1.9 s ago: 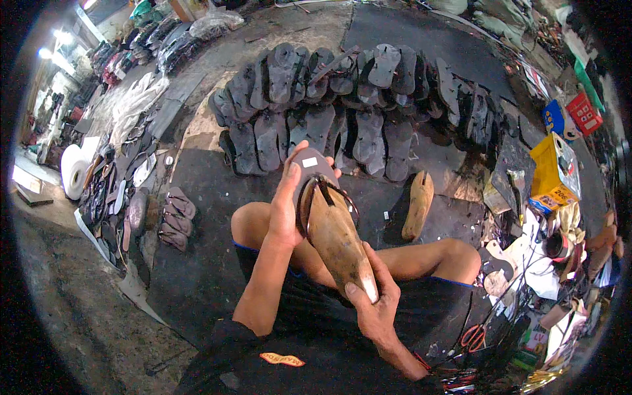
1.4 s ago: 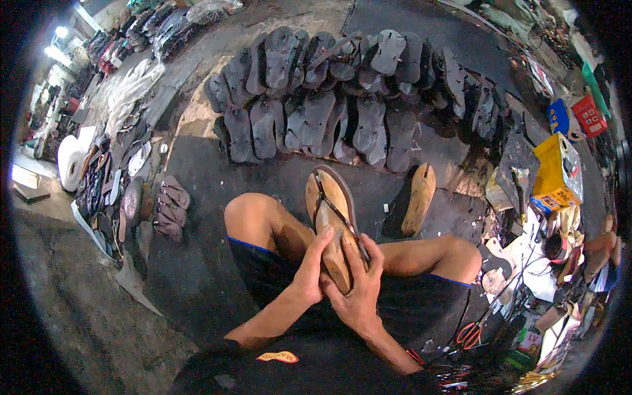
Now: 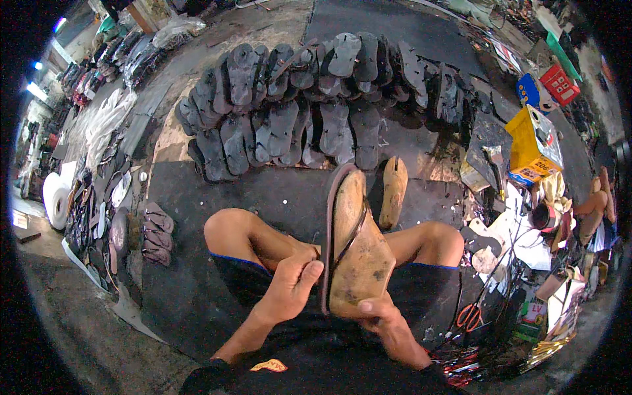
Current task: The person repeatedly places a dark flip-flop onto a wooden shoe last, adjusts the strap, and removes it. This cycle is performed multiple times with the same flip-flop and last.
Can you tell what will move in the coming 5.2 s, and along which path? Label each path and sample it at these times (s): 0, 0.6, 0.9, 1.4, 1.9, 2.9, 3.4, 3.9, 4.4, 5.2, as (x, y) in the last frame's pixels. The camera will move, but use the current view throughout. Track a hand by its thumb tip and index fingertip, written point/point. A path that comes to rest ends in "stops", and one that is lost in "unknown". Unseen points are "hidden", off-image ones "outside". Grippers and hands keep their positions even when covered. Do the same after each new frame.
dark brown flip-flop: (334, 237) (323, 213) (260, 160) (254, 204) (122, 226) (156, 216) stops
dark brown flip-flop: (366, 135) (366, 135) (366, 135) (366, 135) (345, 158) (303, 204) (324, 262) (315, 252) (266, 192) (292, 219)
wooden shoe last: (357, 252) (337, 227) (308, 258) (354, 200) (361, 194) (361, 194) (361, 194) (361, 194) (361, 204) (311, 228)
left hand: (321, 261)/(320, 269) (305, 245)/(320, 233) (236, 201)/(236, 184) (250, 237)/(233, 205) (144, 250)/(143, 245) (281, 216)/(274, 189) (333, 271)/(317, 244) (307, 240)/(298, 222) (233, 157)/(222, 134) (280, 196)/(286, 170)
right hand: (359, 304)/(346, 264) (321, 281)/(360, 218) (313, 294)/(341, 236) (355, 184)/(359, 168) (374, 154)/(383, 138) (342, 270)/(335, 252) (344, 255)/(347, 237) (347, 227)/(347, 203) (370, 248)/(382, 203) (322, 277)/(333, 235)

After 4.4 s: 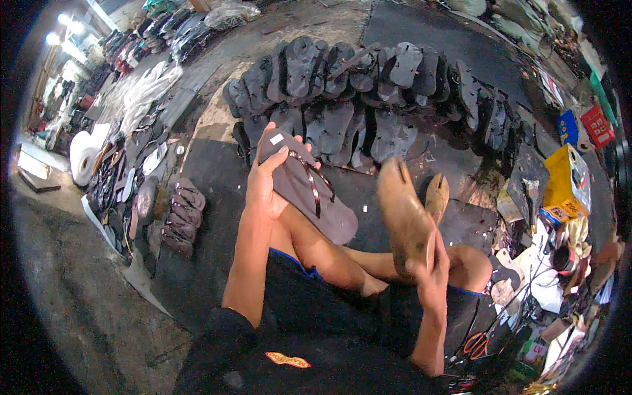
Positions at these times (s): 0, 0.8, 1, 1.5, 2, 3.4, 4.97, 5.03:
dark brown flip-flop: (306, 188) (330, 220) (344, 224) (359, 286) (366, 241) (321, 168) (197, 179) (197, 179)
wooden shoe last: (405, 217) (354, 233) (344, 239) (336, 306) (365, 252) (411, 205) (407, 209) (407, 209)
left hand: (288, 149)/(277, 124) (332, 196)/(338, 171) (332, 243)/(343, 240) (317, 310)/(346, 301) (373, 276)/(355, 246) (301, 194)/(290, 172) (224, 185)/(220, 178) (218, 185)/(214, 178)
right hand: (408, 261)/(425, 219) (356, 283)/(376, 243) (346, 287)/(361, 253) (370, 326)/(364, 343) (359, 310)/(392, 267) (402, 220)/(426, 201) (393, 161)/(395, 147) (403, 154)/(406, 142)

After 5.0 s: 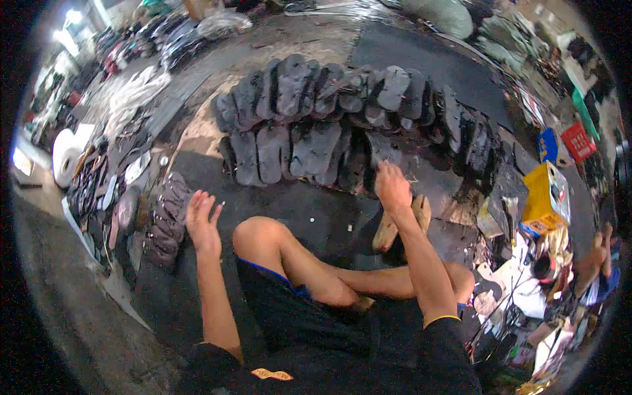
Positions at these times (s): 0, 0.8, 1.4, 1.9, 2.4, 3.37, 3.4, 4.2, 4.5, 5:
dark brown flip-flop: (385, 158) (379, 281) (321, 214) (286, 191) (324, 228) (359, 292) (363, 291) (354, 273) (367, 236) (298, 191)
wooden shoe last: (387, 229) (387, 229) (396, 215) (355, 264) (341, 245) (347, 311) (350, 310) (372, 292) (369, 257) (372, 244)
left hand: (203, 199)/(198, 191) (374, 297)/(371, 273) (320, 211)/(317, 177) (269, 156)/(265, 133) (315, 196)/(322, 171) (330, 330)/(340, 305) (344, 331)/(344, 299) (325, 303)/(338, 303) (322, 263)/(337, 257) (269, 212)/(263, 190)
right hand: (385, 172)/(389, 161) (376, 289)/(392, 268) (374, 228)/(403, 212) (375, 313)/(384, 270) (349, 292)/(369, 252) (350, 334)/(336, 335) (343, 331)/(332, 331) (375, 344)/(369, 289) (341, 317)/(398, 256) (364, 266)/(392, 239)

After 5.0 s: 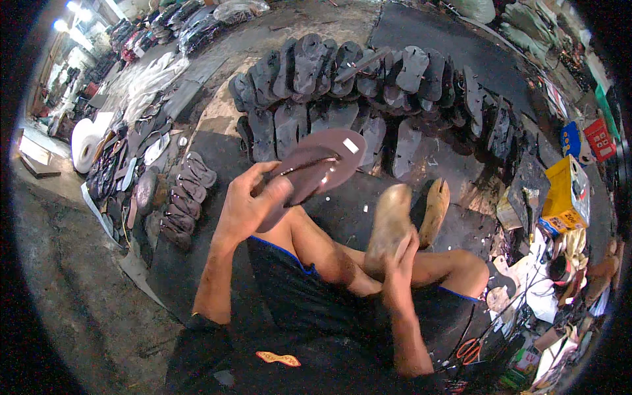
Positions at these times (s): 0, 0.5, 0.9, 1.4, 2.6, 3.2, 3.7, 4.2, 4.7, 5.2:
dark brown flip-flop: (311, 170) (339, 220) (270, 127) (215, 155) (208, 155) stops
dark brown flip-flop: (408, 150) (408, 150) (408, 150) (418, 146) (405, 272) (395, 269) (319, 174) (315, 174) (341, 210) (350, 266)
wooden shoe last: (388, 229) (400, 217) (409, 208) stops
wooden shoe last: (433, 212) (433, 212) (433, 212) (433, 212) (433, 212) (433, 212) (439, 213) (360, 249) (362, 231) (324, 282)
left hand: (282, 190)/(278, 168) (316, 255)/(313, 206) (240, 164)/(245, 158) (221, 173)/(224, 175) (388, 293)/(358, 235) (368, 265)/(376, 254) (281, 138)/(279, 121) (294, 156)/(284, 123) (341, 182)/(341, 160) (310, 266)/(336, 266)
right hand: (379, 251)/(409, 225) (364, 223)/(395, 176) (381, 183)/(402, 154) (417, 168)/(428, 160) (394, 290)/(402, 268) (394, 270)/(401, 241) (438, 240)/(448, 218) (383, 283)/(391, 248) (377, 274)/(392, 242) (376, 294)/(364, 290)

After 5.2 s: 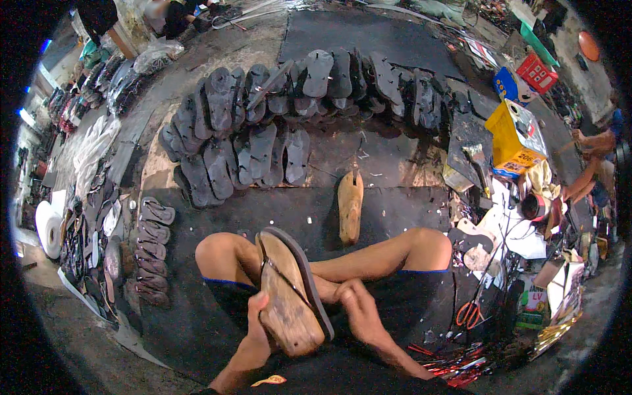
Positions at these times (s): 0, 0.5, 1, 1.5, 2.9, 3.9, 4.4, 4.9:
dark brown flip-flop: (299, 281) (310, 297) (326, 241) (298, 251) (302, 236) (158, 209) stops
dark brown flip-flop: (296, 155) (296, 155) (296, 155) (296, 155) (296, 155) (301, 164) (314, 276) (319, 276)
wooden shoe last: (286, 301) (290, 322) (333, 255) (315, 272) hidden hidden (376, 195) (376, 195)
left hand: (263, 291)/(293, 283) (271, 334)/(297, 305) (323, 277)/(316, 255) (314, 301)/(322, 282) (319, 285)/(338, 260) (185, 240)/(177, 207) (307, 281)/(305, 258) (310, 287)/(316, 277)
right hand: (339, 298)/(328, 297) (333, 331)/(326, 343) (311, 323)/(354, 257) (319, 346)/(332, 267) (290, 188)/(294, 129) (323, 218)/(329, 192) (337, 271)/(336, 242) (330, 282)/(330, 252)

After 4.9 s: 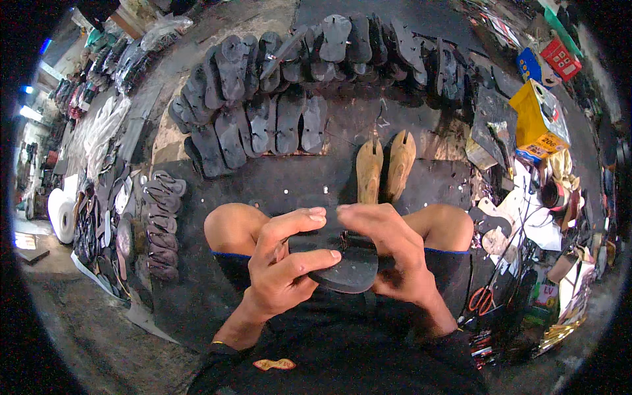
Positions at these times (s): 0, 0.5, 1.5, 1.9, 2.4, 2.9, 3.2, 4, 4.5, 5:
dark brown flip-flop: (336, 252) (333, 251) (264, 172) (280, 201) (300, 209) (326, 274) (335, 270) (338, 235) (340, 195) (258, 155)
wooden shoe last: (369, 172) (369, 172) (341, 211) (307, 240) (311, 227) (305, 296) (308, 296) (366, 248) (344, 212) (382, 166)
left hand: (325, 264)/(333, 254) (330, 261)/(324, 249) (237, 138)/(231, 117) (243, 159)/(262, 139) (264, 198)/(290, 177) (284, 288)/(319, 286) (287, 312)/(320, 278) (325, 265)/(336, 261) (321, 238)/(331, 220) (242, 197)/(227, 174)
right hand: (347, 260)/(350, 226) (355, 257)/(345, 225) (374, 268)/(380, 213) (336, 289)/(344, 238) (333, 278)/(343, 232) (345, 299)/(332, 311) (343, 308)/(334, 317) (371, 299)/(351, 264) (329, 272)/(372, 206) (380, 186)/(395, 157)

